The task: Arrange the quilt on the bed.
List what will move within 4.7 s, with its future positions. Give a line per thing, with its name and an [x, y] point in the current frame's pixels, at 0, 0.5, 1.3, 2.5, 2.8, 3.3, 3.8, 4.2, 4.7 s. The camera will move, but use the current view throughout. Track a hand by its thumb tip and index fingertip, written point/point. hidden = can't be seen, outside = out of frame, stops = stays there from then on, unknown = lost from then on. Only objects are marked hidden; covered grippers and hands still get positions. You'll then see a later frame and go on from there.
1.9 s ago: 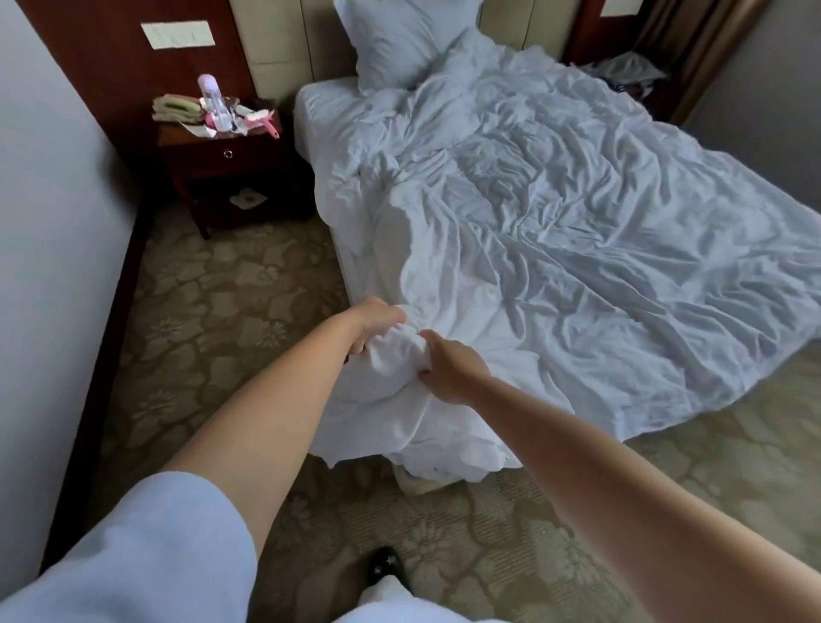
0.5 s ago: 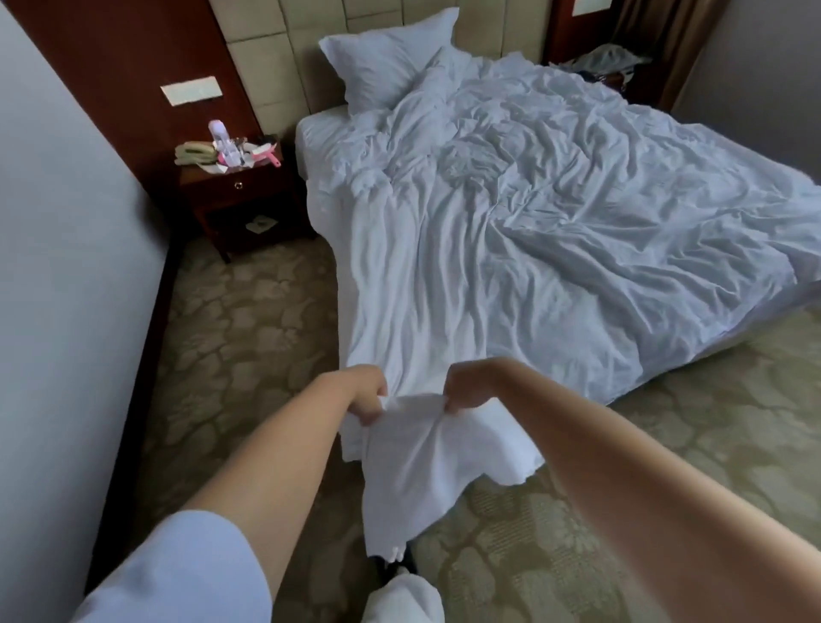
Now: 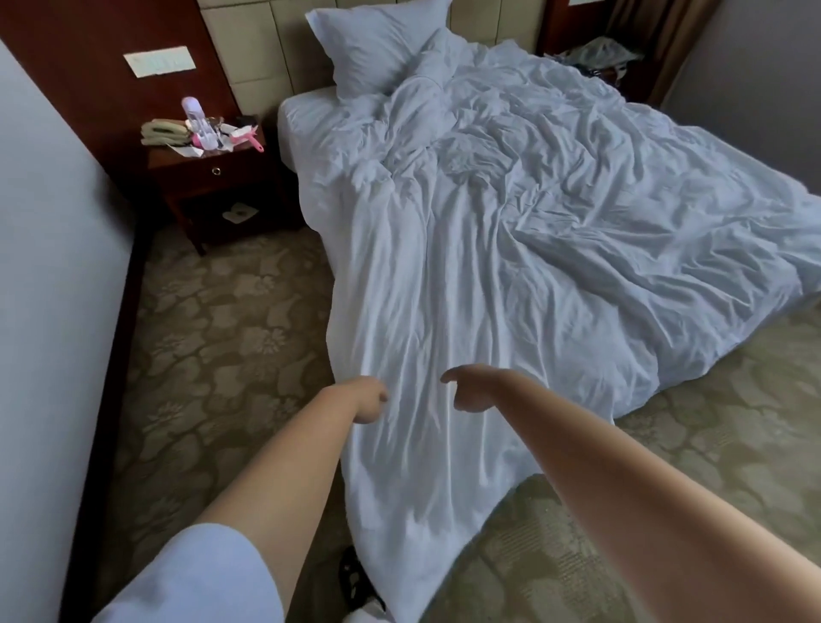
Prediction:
white quilt: [526, 238] [526, 238] [526, 238] [526, 238] [526, 238] [396, 99] [384, 87] [358, 62] [359, 62]
left hand: [368, 399]/[384, 388] [333, 318]/[352, 310] [327, 204]/[344, 205] [331, 116]/[345, 116] [336, 108]/[351, 100] [351, 107]/[365, 105] [323, 102]/[325, 105] [308, 63]/[309, 61] [308, 64]/[308, 70]
right hand: [459, 390]/[437, 367] [396, 325]/[389, 306] [361, 222]/[362, 216] [341, 124]/[359, 119] [346, 118]/[367, 115] [350, 123]/[347, 124] [329, 114]/[337, 120] [303, 81]/[317, 86] [308, 77]/[324, 79]

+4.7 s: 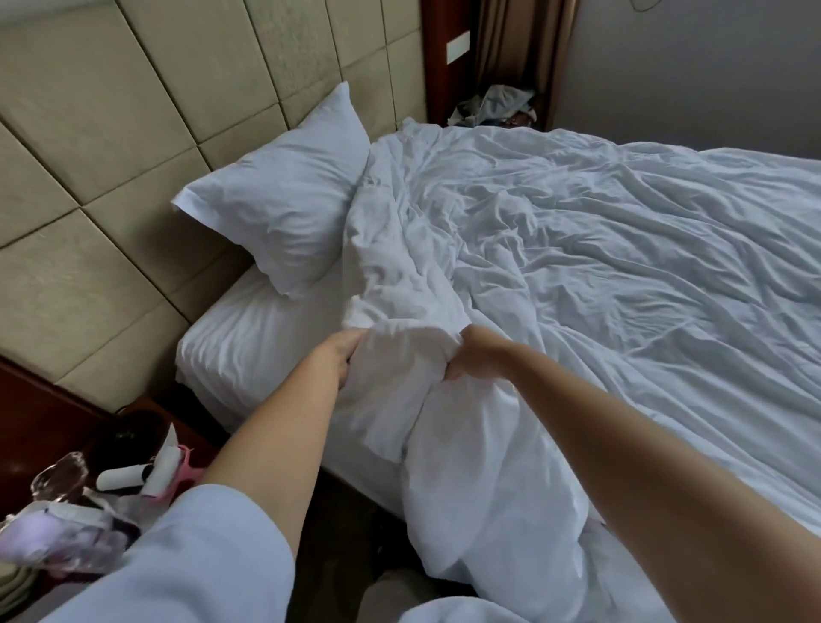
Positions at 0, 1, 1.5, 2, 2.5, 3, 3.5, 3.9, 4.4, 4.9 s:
white quilt: [590, 308] [442, 256] [292, 214] [322, 234] [331, 220] [332, 223] [327, 210] [329, 218] [312, 215] [299, 246]
left hand: [390, 338]/[390, 348] [241, 254]/[249, 274] [92, 188]/[107, 188] [166, 321]/[169, 283] [180, 300]/[201, 297] [176, 291]/[181, 292] [142, 270]/[152, 259] [119, 304]/[120, 301] [95, 294]/[99, 297] [135, 315]/[147, 318]
right hand: [442, 378]/[456, 355] [313, 290]/[309, 239] [165, 189]/[172, 181] [195, 289]/[213, 286] [215, 293]/[224, 293] [235, 286]/[215, 257] [210, 216]/[213, 216] [212, 262]/[210, 261] [186, 264]/[180, 264] [216, 282]/[219, 284]

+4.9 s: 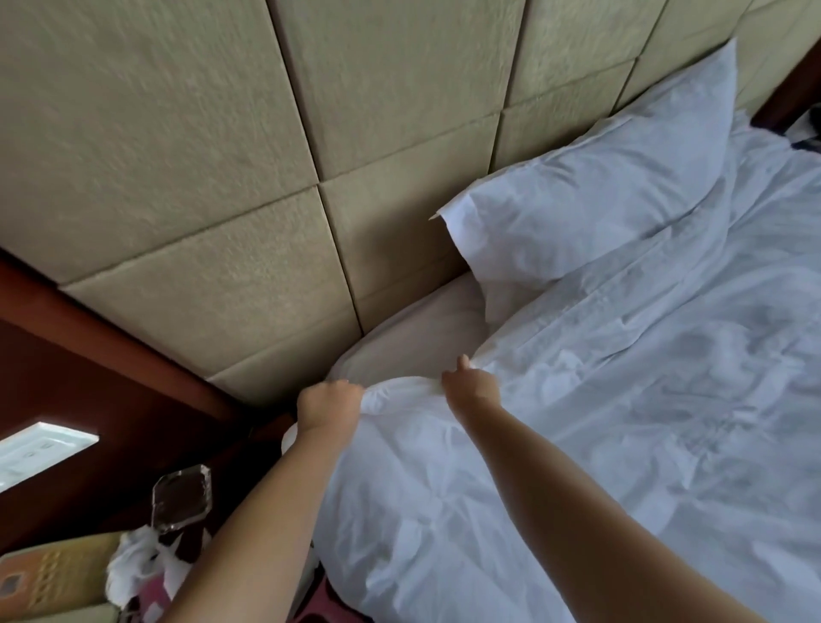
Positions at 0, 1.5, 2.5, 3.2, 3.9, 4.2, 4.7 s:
white quilt: [641, 411] outside [676, 401] [616, 350] [537, 390] [554, 413] [555, 454]
left hand: [339, 392]/[348, 391] [367, 340]/[368, 324] [366, 368]/[366, 360] [344, 345]/[340, 346] [401, 404]/[383, 372] [382, 424]/[371, 412] [335, 495]/[343, 471]
right hand: [458, 374]/[452, 365] [509, 331]/[496, 321] [453, 344]/[446, 338] [426, 300]/[418, 293] [428, 388]/[426, 356] [405, 422]/[405, 391] [416, 517]/[419, 489]

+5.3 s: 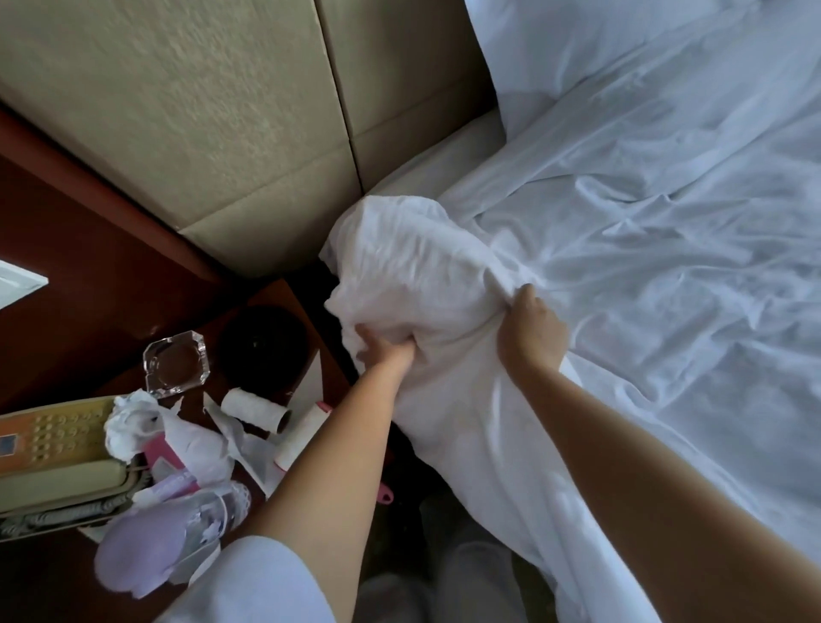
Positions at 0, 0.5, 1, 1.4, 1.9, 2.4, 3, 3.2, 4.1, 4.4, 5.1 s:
white quilt: [641, 295] [628, 283] [596, 293] [721, 384] [744, 544] [735, 608] [768, 570] [802, 599] [799, 511] [791, 463] outside
left hand: [417, 324]/[363, 323] [375, 330]/[372, 335] [378, 360]/[368, 364] [484, 435]/[478, 386] outside/[508, 587] outside/[581, 621] [544, 598]/[575, 607] outside [500, 586]/[502, 545] [506, 584]/[535, 564] outside
right hand: [528, 307]/[526, 295] [431, 337]/[437, 283] [426, 384]/[420, 339] [536, 513]/[549, 480] outside outside outside outside outside outside outside

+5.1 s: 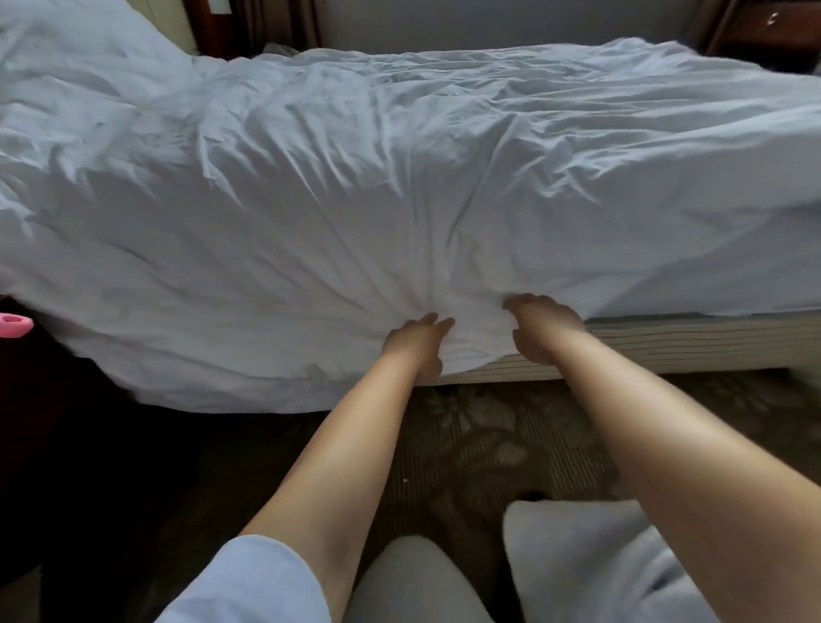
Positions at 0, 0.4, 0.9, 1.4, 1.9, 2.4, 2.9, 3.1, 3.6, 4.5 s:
white quilt: [423, 173] [423, 173] [486, 160] [506, 159] [518, 175] [493, 189] [493, 189] [493, 189] [493, 189] [707, 177]
left hand: [435, 356]/[452, 313] [571, 325]/[569, 256] [570, 258]/[587, 211] [580, 283]/[573, 289] [573, 347]/[575, 330] [571, 309]/[588, 281] [683, 287]/[702, 259] [740, 270]/[748, 260] [776, 265]/outside [778, 266]/outside
right hand: [518, 324]/[504, 295] [621, 311]/[612, 262] [642, 227]/[619, 223] [672, 281]/[649, 281] [659, 348]/[642, 340] [674, 330]/[646, 291] [768, 310]/[758, 270] [808, 304]/[813, 264] outside outside

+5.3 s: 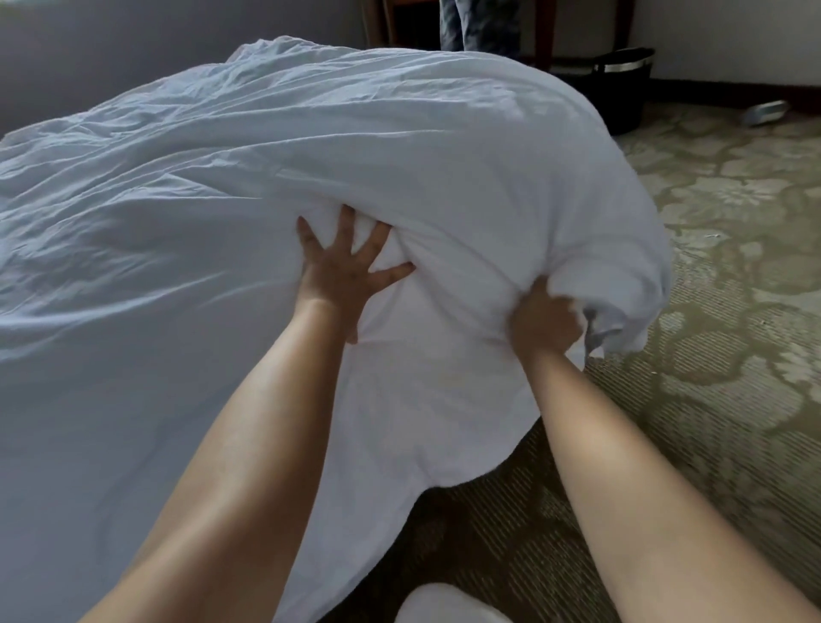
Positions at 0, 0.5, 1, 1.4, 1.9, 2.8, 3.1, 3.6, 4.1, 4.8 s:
white quilt: [244, 244] [247, 248] [204, 272] [204, 272] [204, 272] [204, 272] [204, 272] [204, 272] [397, 163] outside
left hand: [365, 335]/[414, 251] [361, 334]/[410, 250] [288, 380]/[294, 263] [238, 431]/[253, 325] [331, 223]/[411, 155] outside outside/[567, 14] [530, 89]/[498, 88] [555, 121]/[512, 111] [607, 3]/outside
right hand: [541, 294]/[554, 270] [453, 325]/[471, 292] [397, 387]/[419, 332] [332, 449]/[350, 393] [518, 260]/[527, 217] outside/[634, 6] outside/[621, 20] [559, 103]/[550, 123] [559, 152]/[540, 175] outside

